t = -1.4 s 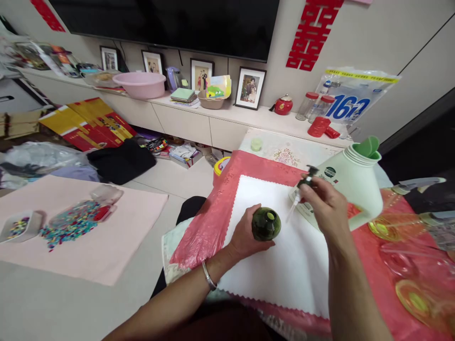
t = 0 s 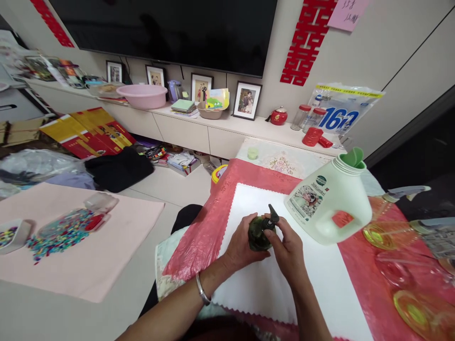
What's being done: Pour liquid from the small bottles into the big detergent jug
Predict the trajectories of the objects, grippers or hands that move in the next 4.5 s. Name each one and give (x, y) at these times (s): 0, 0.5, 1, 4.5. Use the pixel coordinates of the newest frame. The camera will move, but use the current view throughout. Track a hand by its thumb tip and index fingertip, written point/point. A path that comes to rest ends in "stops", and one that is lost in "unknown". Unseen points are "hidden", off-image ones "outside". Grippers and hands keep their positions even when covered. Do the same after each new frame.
left hand: (269, 256)/(255, 214) (258, 256)/(255, 214) (265, 237)/(267, 223) (270, 232)/(260, 204)
right hand: (267, 229)/(264, 217) (268, 228)/(264, 219) (267, 230)/(265, 221) (255, 234)/(265, 219)

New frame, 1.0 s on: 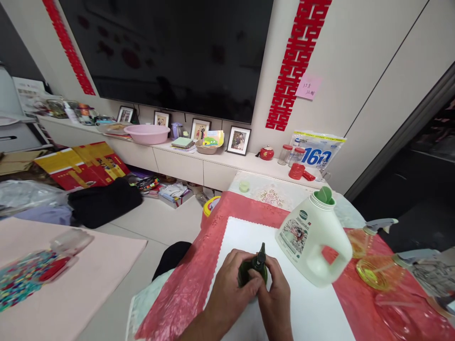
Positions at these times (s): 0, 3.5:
left hand: (256, 277)/(257, 261) (260, 272)/(250, 239)
right hand: (257, 269)/(255, 259) (246, 274)/(256, 256)

